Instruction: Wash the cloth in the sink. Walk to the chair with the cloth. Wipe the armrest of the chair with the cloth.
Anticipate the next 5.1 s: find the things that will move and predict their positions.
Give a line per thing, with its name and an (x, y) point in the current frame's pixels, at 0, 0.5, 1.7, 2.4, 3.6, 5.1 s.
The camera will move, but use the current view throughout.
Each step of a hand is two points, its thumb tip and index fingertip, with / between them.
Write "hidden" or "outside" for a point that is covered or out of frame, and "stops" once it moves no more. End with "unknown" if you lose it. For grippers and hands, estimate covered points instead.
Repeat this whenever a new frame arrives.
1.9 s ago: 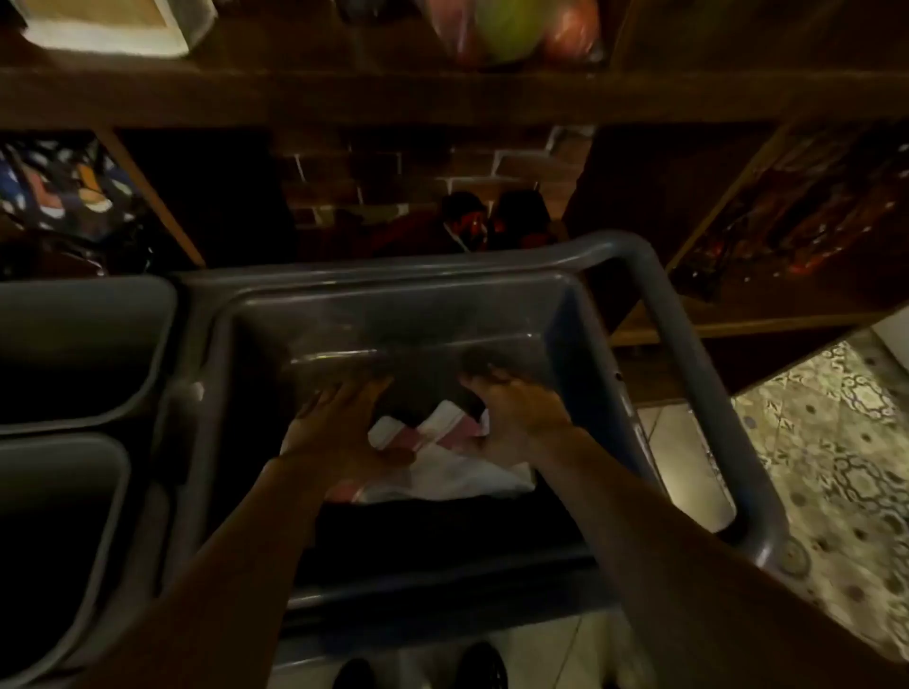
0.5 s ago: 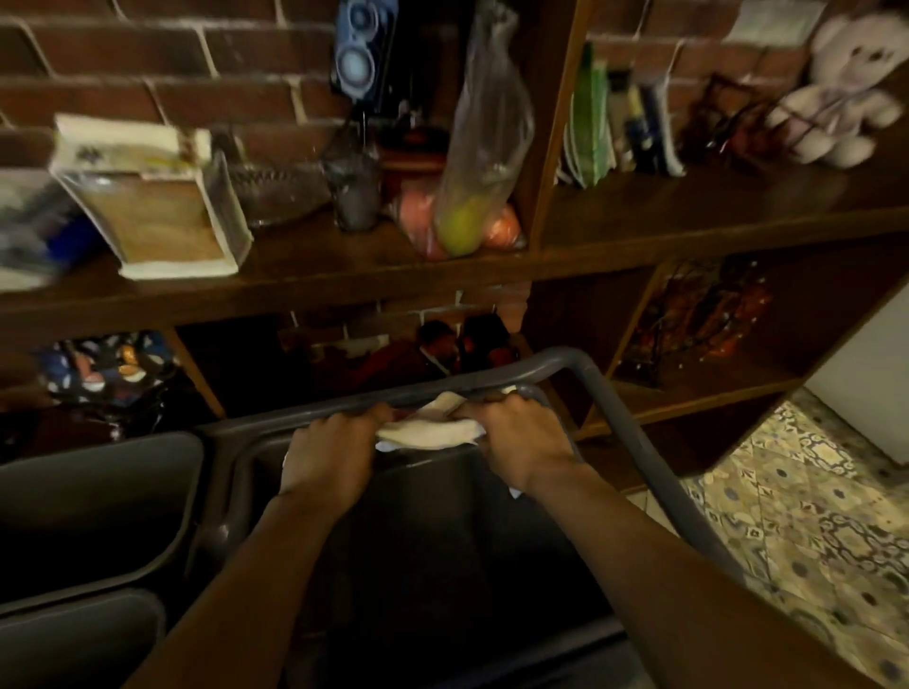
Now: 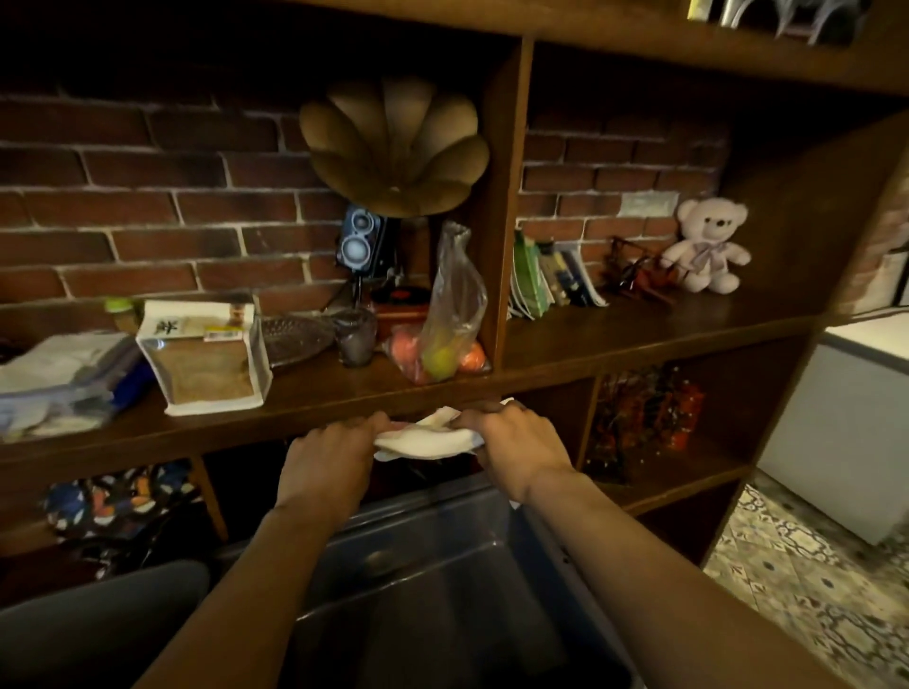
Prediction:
white cloth with pink stripe: (429, 439) (494, 437) outside outside outside outside
left hand: (374, 450)/(391, 422) (437, 434)/(465, 409) outside outside outside outside
right hand: (480, 442)/(448, 413) (540, 456)/(528, 414) outside outside outside outside

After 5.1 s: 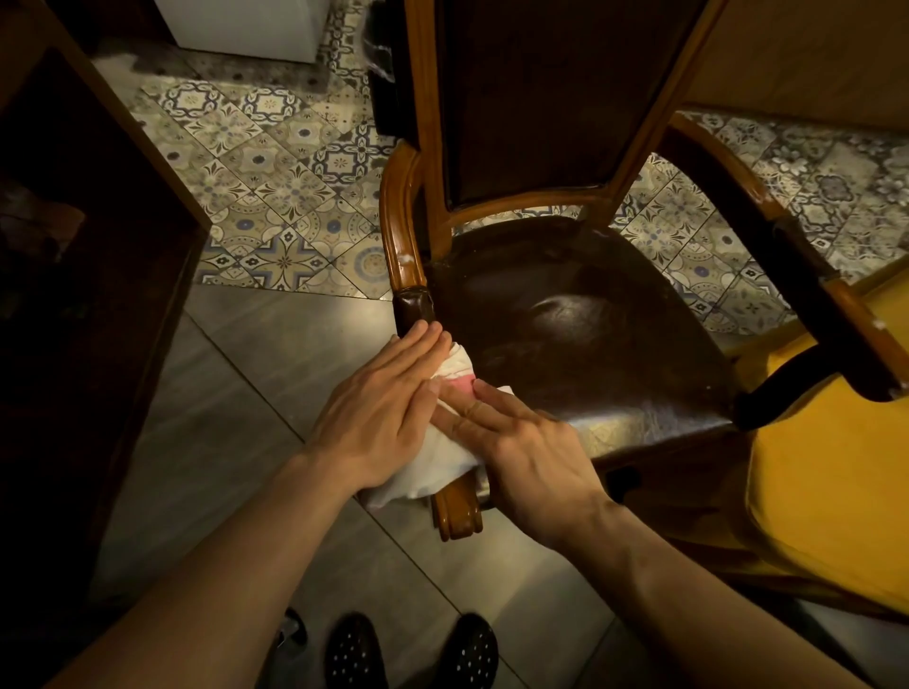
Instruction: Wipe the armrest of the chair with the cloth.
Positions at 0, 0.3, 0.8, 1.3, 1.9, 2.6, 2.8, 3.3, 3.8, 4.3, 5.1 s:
white cloth with pink stripe: (438, 433) (444, 434) (564, 268) (389, 267) (381, 184) (383, 249) (384, 265) (395, 276) (503, 364) outside outside
left hand: (433, 373)/(447, 329) (438, 377)/(451, 333) (464, 385)/(454, 330) (480, 387)/(474, 324) (482, 405)/(478, 331) (471, 387)/(469, 326) (471, 385)/(468, 325) (427, 359)/(408, 302) (456, 353)/(492, 326) (878, 249)/outside outside
right hand: (461, 472)/(426, 390) (481, 471)/(433, 399) (622, 294)/(611, 240) (455, 311)/(390, 254) (444, 225)/(381, 164) (446, 298)/(385, 239) (455, 302)/(389, 251) (458, 324)/(407, 281) (533, 363)/(487, 331) outside outside

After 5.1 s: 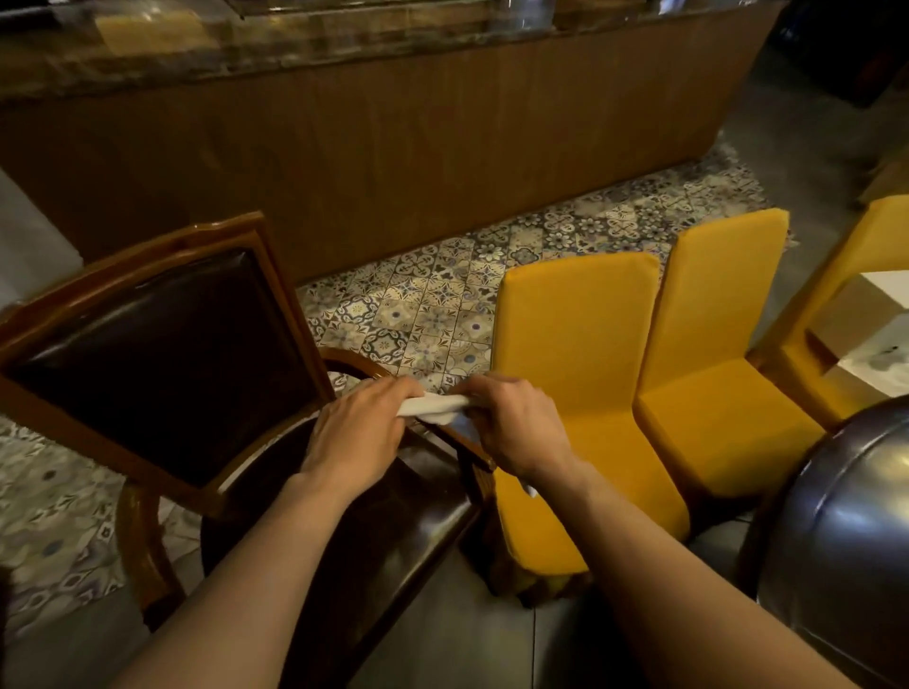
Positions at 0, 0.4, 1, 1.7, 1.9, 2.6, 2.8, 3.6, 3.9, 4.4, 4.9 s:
white cloth with pink stripe: (435, 408) (424, 394) (442, 394) (446, 416) (452, 417) (452, 425) (470, 435) (465, 427) (451, 420) (451, 418) (397, 424)
left hand: (403, 419)/(423, 396) (404, 408)/(411, 386) (435, 424)/(427, 388) (477, 434)/(464, 407) (477, 429)/(462, 406) (477, 432)/(467, 410) (497, 445)/(488, 423) (479, 437)/(476, 416) (466, 426)/(464, 409) (463, 431)/(468, 413) (376, 452)/(376, 424)
right hand: (454, 411)/(454, 395) (433, 385)/(437, 380) (459, 386)/(448, 380) (484, 410)/(469, 412) (453, 390)/(427, 381) (444, 398)/(409, 407) (447, 393)/(408, 406) (441, 384)/(407, 407) (441, 391)/(406, 406) (446, 394)/(405, 405) (453, 399)/(407, 403)

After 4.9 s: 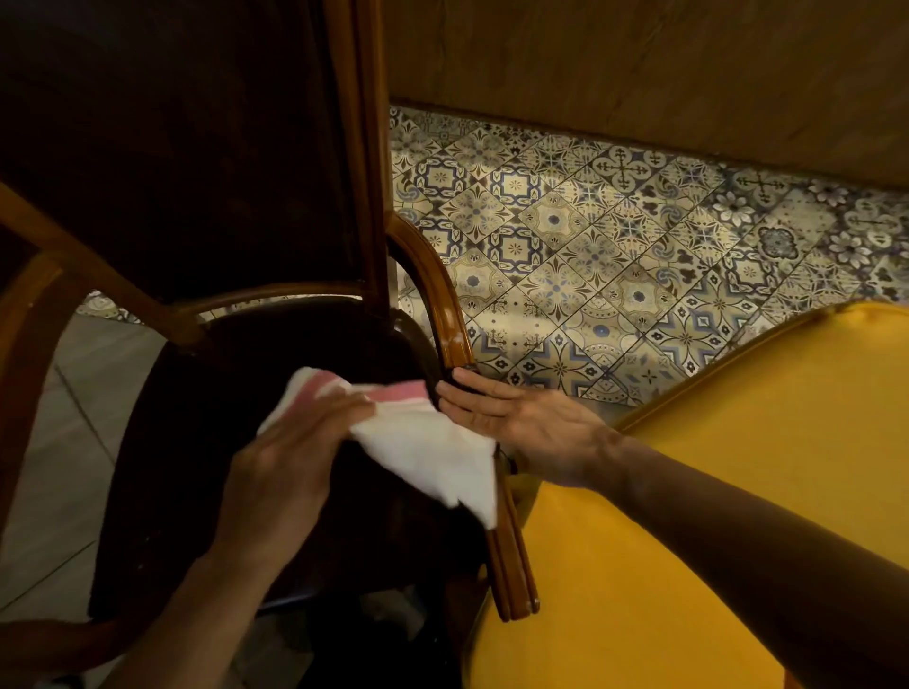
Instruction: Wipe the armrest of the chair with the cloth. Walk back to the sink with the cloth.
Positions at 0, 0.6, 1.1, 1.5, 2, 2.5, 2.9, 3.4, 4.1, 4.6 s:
white cloth with pink stripe: (398, 430) (477, 350) (462, 294) (458, 282) (478, 349) (476, 369) (476, 396) (517, 432) hidden hidden
left hand: (332, 455)/(361, 410) (457, 371)/(480, 341) (452, 306)/(466, 269) (452, 294)/(464, 256) (468, 365)/(486, 332) (462, 385)/(499, 351) (476, 414)/(511, 392) (511, 442)/(576, 402) unknown
right hand: (526, 439)/(444, 398) (475, 476)/(455, 410) (466, 470)/(454, 407) (468, 471)/(454, 409) (469, 476)/(456, 409) (465, 497)/(460, 423) (499, 515)/(486, 472) (538, 484)/(535, 410) unknown

